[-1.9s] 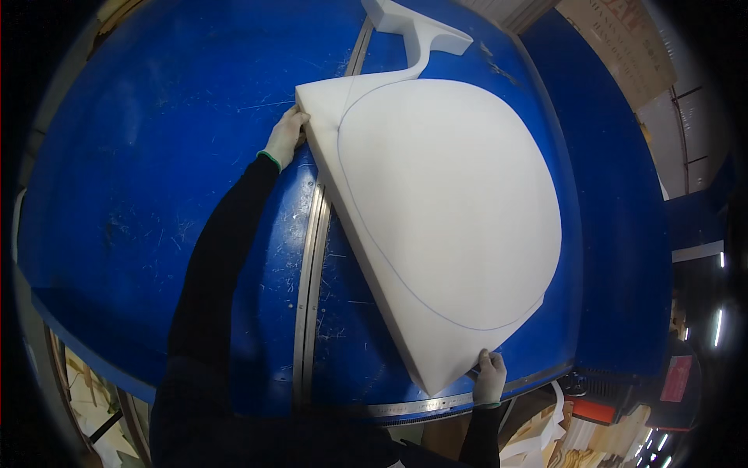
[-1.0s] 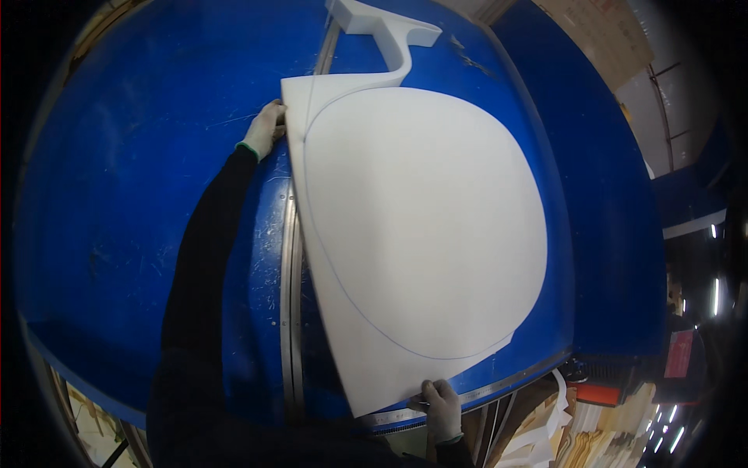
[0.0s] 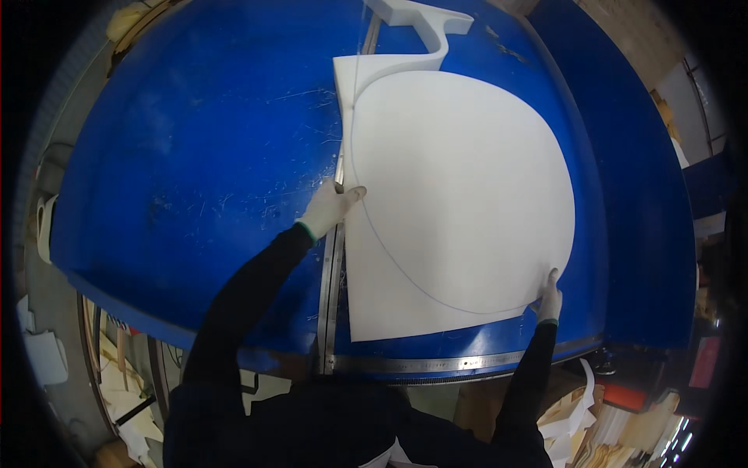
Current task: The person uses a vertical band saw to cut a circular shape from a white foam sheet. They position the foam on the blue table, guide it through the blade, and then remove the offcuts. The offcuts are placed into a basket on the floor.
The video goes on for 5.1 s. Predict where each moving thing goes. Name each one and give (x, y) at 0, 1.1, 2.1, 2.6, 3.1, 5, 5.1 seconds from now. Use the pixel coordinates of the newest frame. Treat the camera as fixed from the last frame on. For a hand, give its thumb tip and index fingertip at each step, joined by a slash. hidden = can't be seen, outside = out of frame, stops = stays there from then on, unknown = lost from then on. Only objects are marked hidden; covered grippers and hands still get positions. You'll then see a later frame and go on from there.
white oval foam slab: (460, 191) (458, 188) (457, 183) (457, 184) (456, 180) (457, 168) (457, 168)
long curved white foam offcut: (354, 69) (348, 66) (349, 61) (350, 57) (348, 55) (343, 51) (342, 51)
left hand: (363, 187)/(346, 197) (346, 180)/(343, 191) (343, 164)/(339, 177) (345, 183)/(332, 193) (340, 179)/(332, 189) (358, 251)/(359, 257) (355, 248)/(358, 254)
right hand: (551, 272)/(545, 285) (543, 273)/(538, 282) (536, 274)/(532, 283) (536, 272)/(532, 283) (534, 270)/(531, 281) (553, 240)/(549, 249) (553, 241)/(548, 251)

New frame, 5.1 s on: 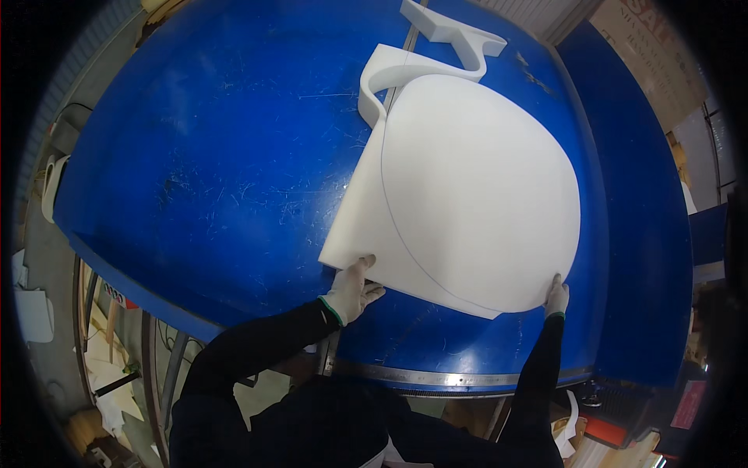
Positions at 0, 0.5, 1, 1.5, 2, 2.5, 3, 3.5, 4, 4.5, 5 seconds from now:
left hand: (373, 255)/(373, 261) (369, 254)/(368, 257) (363, 254)/(364, 259) (359, 247)/(362, 251) (354, 239)/(357, 245) (352, 229)/(356, 238) (350, 215)/(352, 226) (348, 199)/(352, 212) (349, 184)/(350, 196) (348, 168)/(346, 178) (329, 152)/(338, 160)
right hand: (559, 272)/(553, 281) (557, 277)/(551, 286) (555, 286)/(548, 291) (554, 287)/(547, 294) (551, 289)/(544, 293) (548, 290)/(542, 294) (546, 289)/(538, 294) (542, 290)/(534, 295) (538, 290)/(530, 294) (534, 290)/(525, 295) (528, 292)/(518, 297)

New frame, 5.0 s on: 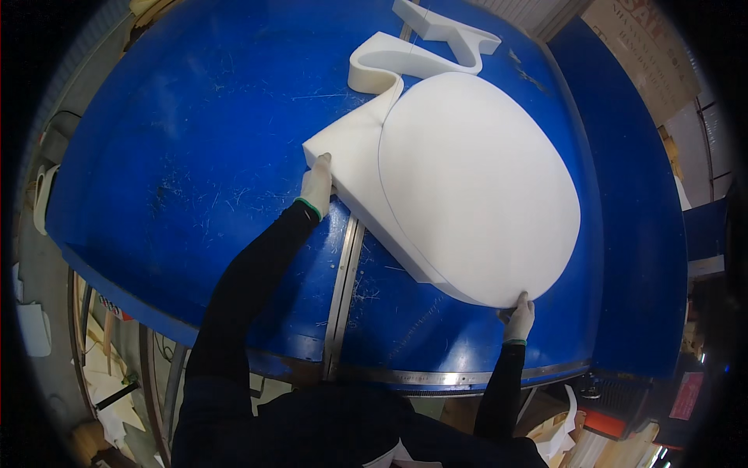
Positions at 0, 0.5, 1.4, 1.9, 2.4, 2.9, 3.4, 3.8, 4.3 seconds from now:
long curved white foam offcut: (380, 47) (381, 46) (387, 46) (397, 46) (412, 45) (422, 44) (426, 45) stops
left hand: (326, 155)/(335, 163) (325, 141)/(333, 149) (334, 118)/(343, 127) (340, 104)/(348, 115) (347, 94)/(354, 104) (355, 85)/(361, 96) (341, 109)/(338, 123) (395, 202)/(365, 173) (394, 198)/(366, 168)
right hand: (527, 292)/(517, 297) (522, 293)/(511, 301) (507, 296)/(496, 302) (494, 299)/(483, 307) (481, 301)/(470, 310) (465, 301)/(453, 311) (515, 316)/(501, 326) (551, 286)/(542, 294) (549, 290)/(538, 293)

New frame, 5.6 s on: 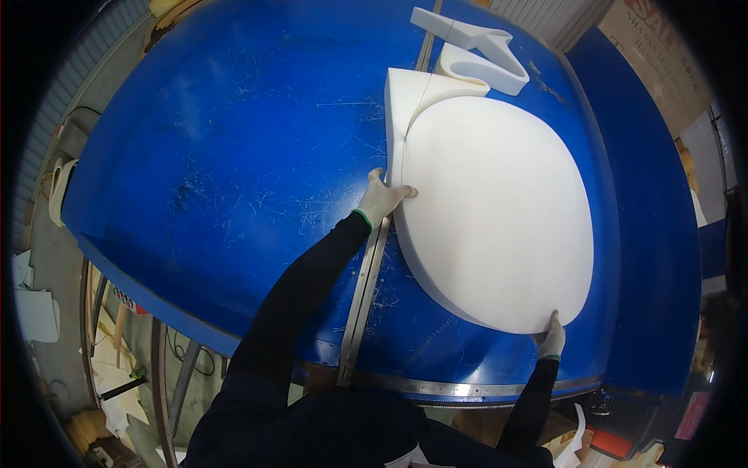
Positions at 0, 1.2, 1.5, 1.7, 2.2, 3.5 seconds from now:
left hand: (414, 193)/(379, 174) (418, 230)/(405, 226) (416, 227)/(400, 224) (415, 226)/(399, 223) (415, 225)/(400, 222) (412, 218)/(399, 221)
right hand: (557, 310)/(549, 313) (547, 318)/(538, 315) (545, 320)/(535, 317) (543, 323)/(533, 319) (539, 326)/(531, 323) (533, 331)/(524, 329)

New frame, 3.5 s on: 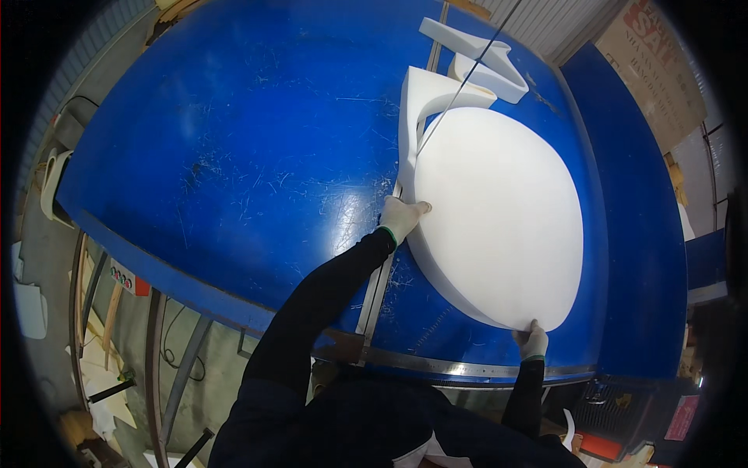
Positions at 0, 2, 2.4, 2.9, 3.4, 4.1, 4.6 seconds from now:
white oval foam slab: (499, 215) (510, 258) (512, 317) (526, 414) outside hidden hidden
long curved white foam offcut: (462, 68) (396, 84) (328, 65) (496, 145) stops
left hand: (425, 207)/(412, 211) (278, 117)/(275, 113) (150, 220)/(146, 209) (341, 356)/(353, 337) outside outside (321, 415)/(329, 410)
right hand: (537, 318)/(528, 317) (552, 360)/(544, 360) (505, 421)/(495, 407) (489, 418)/(490, 406) outside outside outside

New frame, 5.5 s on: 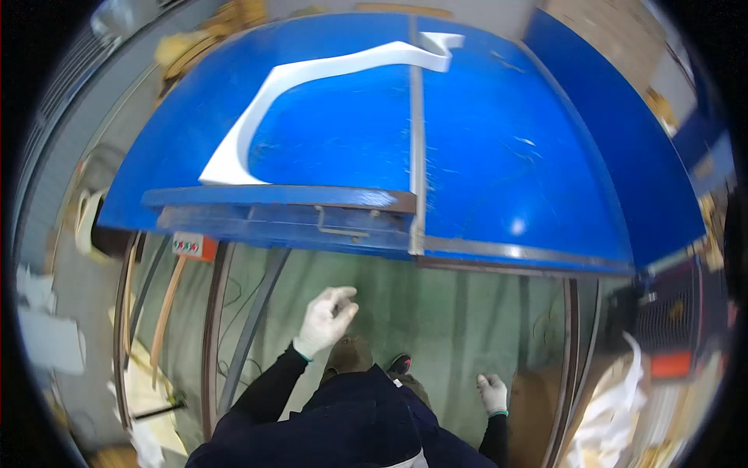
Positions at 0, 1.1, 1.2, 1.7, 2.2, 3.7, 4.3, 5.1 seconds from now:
long curved white foam offcut: (280, 77) (280, 77) (335, 55) (332, 64) (332, 76) (407, 62) (403, 67) (361, 55)
tapered white foam scrap: hidden hidden hidden (477, 134) (544, 169) (583, 221) hidden hidden
white foam wedge: hidden hidden hidden (403, 124) (431, 171) (535, 209) hidden hidden
short white foam strip: hidden hidden hidden hidden hidden (381, 162) (480, 208) (481, 133)
left hand: (354, 309)/(352, 289) (357, 164)/(355, 153) (348, 152)/(364, 115) (365, 122)/(357, 108) (385, 162)/(387, 145) (364, 177)/(360, 171) (441, 200)/(457, 185) (371, 127)/(358, 118)
right hand: (481, 379)/(480, 382) (440, 209)/(462, 165) (439, 214)/(453, 182) (452, 131)/(464, 125) (469, 164)/(499, 155) (541, 236)/(538, 230) (560, 343)/(589, 355) (475, 135)/(489, 134)

